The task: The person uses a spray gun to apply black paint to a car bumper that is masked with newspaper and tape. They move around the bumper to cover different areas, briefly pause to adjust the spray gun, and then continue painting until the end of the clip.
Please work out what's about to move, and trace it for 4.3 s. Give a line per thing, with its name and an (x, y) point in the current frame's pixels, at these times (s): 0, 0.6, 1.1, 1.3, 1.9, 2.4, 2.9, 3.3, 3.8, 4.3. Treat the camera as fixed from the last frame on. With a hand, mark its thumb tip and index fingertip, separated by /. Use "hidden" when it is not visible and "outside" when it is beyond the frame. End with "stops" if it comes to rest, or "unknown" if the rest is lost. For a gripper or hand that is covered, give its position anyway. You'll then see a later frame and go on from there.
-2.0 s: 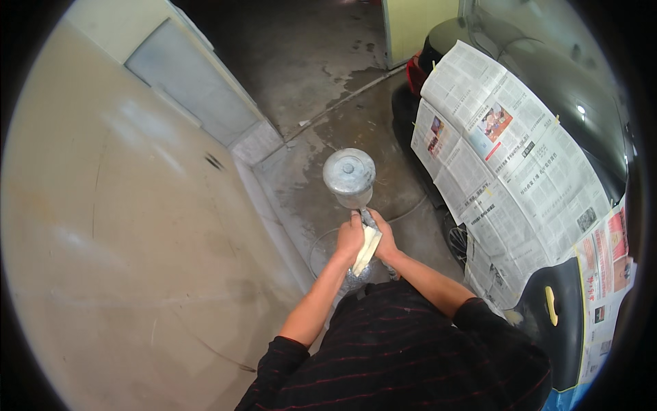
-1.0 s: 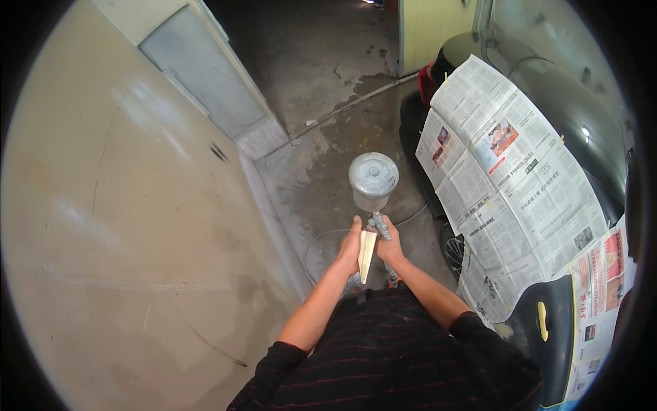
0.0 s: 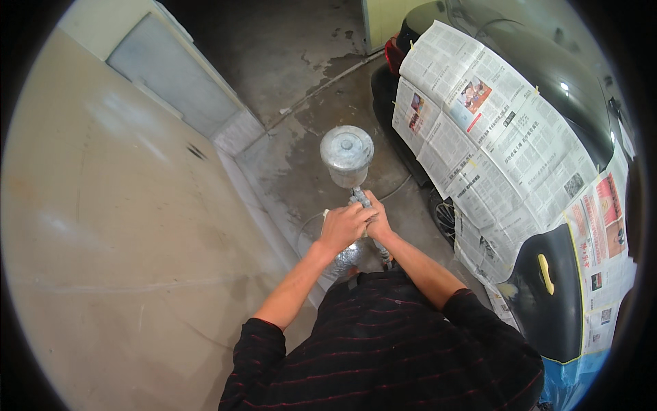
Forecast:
silver spray gun with paint cup: (351, 174) (355, 176) (362, 175) (373, 176) (394, 205) (411, 203) (422, 232) (429, 233) (487, 121) (498, 111)
folded pale yellow cloth: (326, 214) (327, 217) (336, 232) (370, 249) (375, 253) (382, 252) (380, 264) (374, 269) (435, 226) (447, 226)
long gray air hose: (304, 225) (299, 234) (297, 265) (303, 222) (295, 217) (295, 214) (294, 213) (306, 202) (354, 238) (374, 229)
left hand: (367, 221)/(375, 210) (366, 222)/(378, 215) (377, 229)/(380, 212) (371, 231)/(366, 219) (366, 217)/(371, 215) (376, 216)/(385, 216) (380, 230)/(383, 231) (381, 237)/(387, 233) (448, 184)/(451, 168) (465, 175)/(471, 163)
right hand: (355, 207)/(357, 201) (352, 215)/(359, 203) (356, 205)/(363, 205) (363, 205)/(368, 206) (376, 232)/(373, 229) (389, 229)/(387, 231) (401, 253)/(399, 245) (400, 258)/(400, 244) (460, 180)/(451, 166) (472, 173)/(465, 165)

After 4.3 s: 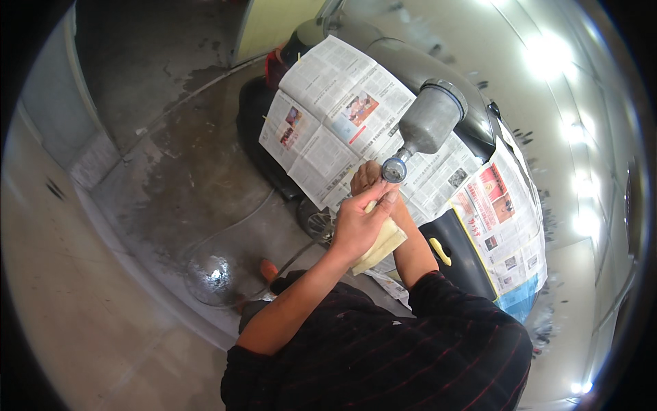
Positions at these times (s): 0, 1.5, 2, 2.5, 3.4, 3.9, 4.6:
silver spray gun with paint cup: (419, 134) (254, 171) (289, 181) (351, 187) (366, 276) (417, 316) (389, 311)
folded pale yellow cloth: (381, 245) (250, 306) (272, 312) (310, 332) (291, 337) (314, 333) (300, 350)
long gray air hose: (287, 264) (295, 307) (320, 317) (368, 328) (335, 302) (366, 357) (361, 330)
left hand: (396, 196)/(392, 182) (232, 287)/(236, 289) (258, 292)/(260, 294) (297, 314)/(300, 314) (291, 312)/(297, 320) (320, 308)/(321, 323) (305, 335)/(300, 337)
right hand: (385, 189)/(375, 183) (254, 219)/(257, 220) (286, 227)/(289, 233) (344, 238)/(345, 250) (370, 304)/(372, 291) (394, 323)/(399, 320) (383, 319)/(389, 316)

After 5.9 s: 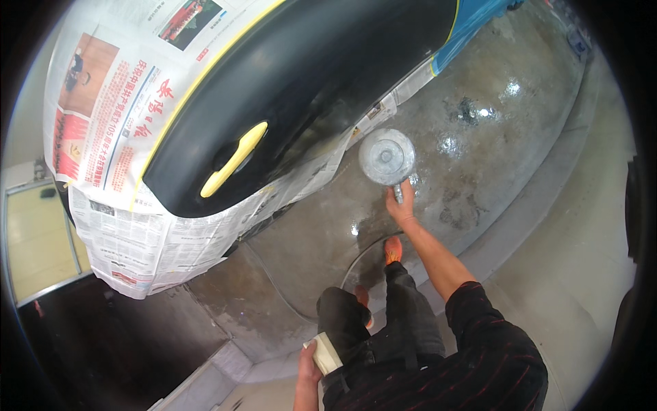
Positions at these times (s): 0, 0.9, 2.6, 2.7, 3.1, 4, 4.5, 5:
silver spray gun with paint cup: (389, 166) (316, 251) (375, 187) (371, 186) (344, 202) (369, 152) (340, 186) (417, 120)
folded pale yellow cloth: (326, 353) (301, 318) (385, 222) (387, 224) (387, 226) (364, 230) stops
long gray air hose: (354, 263) (376, 222) (390, 214) (389, 214) (392, 228) (396, 211) (394, 210) (399, 198)
left hand: (314, 341)/(320, 337) (293, 302)/(300, 301) (383, 226)/(385, 223) (383, 227)/(386, 224) (380, 228)/(384, 225) (382, 234)/(387, 231) stops
right hand: (388, 185)/(394, 174) (336, 246)/(332, 234) (372, 186)/(375, 174) (370, 186)/(373, 175) (360, 196)/(356, 188) (383, 162)/(384, 155) (362, 183)/(357, 175) (403, 137)/(406, 136)

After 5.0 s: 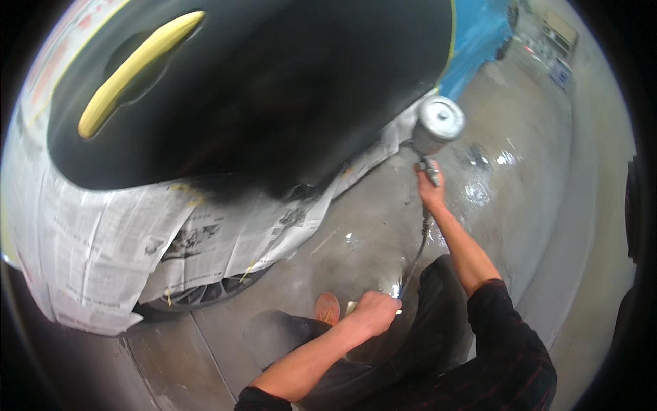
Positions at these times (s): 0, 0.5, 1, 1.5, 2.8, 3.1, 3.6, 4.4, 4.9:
silver spray gun with paint cup: (432, 139) (298, 229) (315, 73) (373, 155) (459, 107) (451, 107) (489, 75) (509, 55) (384, 121)
folded pale yellow cloth: (352, 307) (373, 313) (391, 317) (420, 316) (401, 299) (406, 292) (413, 279) (424, 265) (404, 321)
long gray air hose: (417, 257) (375, 302) (413, 281) (437, 294) (427, 228) (449, 231) (450, 215) (476, 212) (493, 254)
left hand: (385, 314)/(391, 311) (401, 325)/(403, 323) (384, 321)/(391, 317) (418, 320)/(423, 311) (438, 318)/(439, 315) (440, 312)/(444, 308) (442, 298)/(446, 295) (456, 287)/(456, 284) (405, 292)/(408, 296)
right hand: (415, 167)/(419, 166) (329, 252)/(325, 234) (340, 157)/(353, 150) (387, 197)/(390, 177) (441, 121)/(438, 129) (438, 131)/(436, 136) (469, 94)/(470, 106) (489, 78)/(493, 92) (419, 144)/(421, 119)

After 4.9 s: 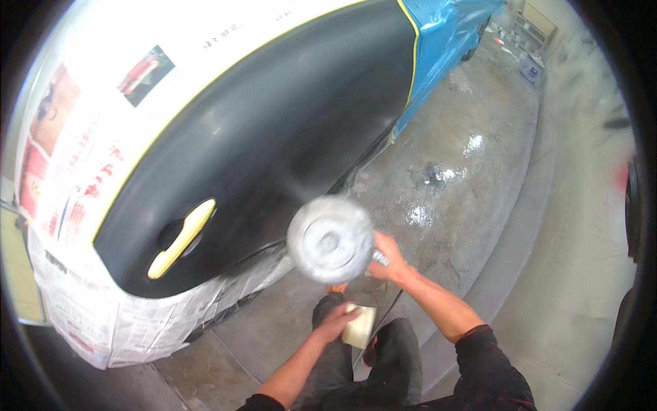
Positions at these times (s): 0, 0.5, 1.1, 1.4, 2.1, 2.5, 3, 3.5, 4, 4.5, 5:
silver spray gun with paint cup: (336, 242) (277, 280) (254, 238) (196, 293) (201, 291) (208, 290) (430, 85) (229, 363) (152, 399) (121, 391) (78, 347)
folded pale yellow cloth: (359, 326) outside outside outside outside (262, 405) (272, 402) outside outside outside (140, 395)
long gray air hose: (385, 313) (379, 357) (379, 380) outside outside (281, 383) (419, 291) outside hidden hidden hidden
left hand: (358, 311)/(362, 311) (257, 408)/(260, 405) (282, 404)/(285, 404) outside (259, 401)/(262, 400) (252, 389)/(253, 387) (258, 390)/(258, 389) outside outside outside outside
right hand: (355, 254)/(357, 240) (318, 291)/(316, 280) (296, 280)/(300, 266) (258, 322)/(257, 307) (251, 320)/(247, 306) (255, 306)/(248, 291) (416, 139)/(423, 131) (250, 367)/(233, 356) (155, 396)/(147, 397) (124, 390)/(120, 390) (83, 355)/(80, 355)

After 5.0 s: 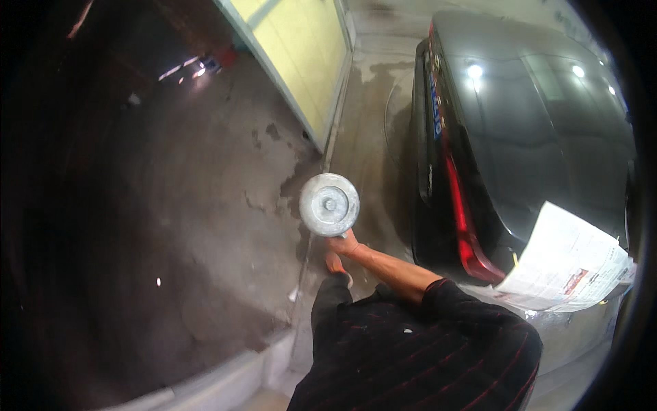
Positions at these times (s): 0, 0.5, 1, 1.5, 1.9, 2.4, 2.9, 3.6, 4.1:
silver spray gun with paint cup: (331, 209) (375, 82) (401, 1) outside (430, 4) (440, 19) (437, 17) (457, 5) outside
folded pale yellow cloth: (331, 324) (270, 209) (344, 82) (345, 26) outside outside outside (356, 4) (357, 9)
long gray air hose: hidden (382, 123) (380, 52) (376, 9) (379, 12) (393, 21) (394, 16) (401, 11) outside
left hand: (321, 364)/(318, 365) (268, 199)/(267, 201) (340, 76)/(339, 78) (346, 16)/(343, 21) outside outside outside (361, 3)/(363, 4) (368, 8)/(371, 9)
right hand: (325, 230)/(317, 223) (352, 91)/(356, 83) (382, 6)/(386, 9) outside (415, 3)/(420, 3) (424, 18)/(428, 20) (427, 16)/(433, 16) (443, 5)/(446, 8) outside

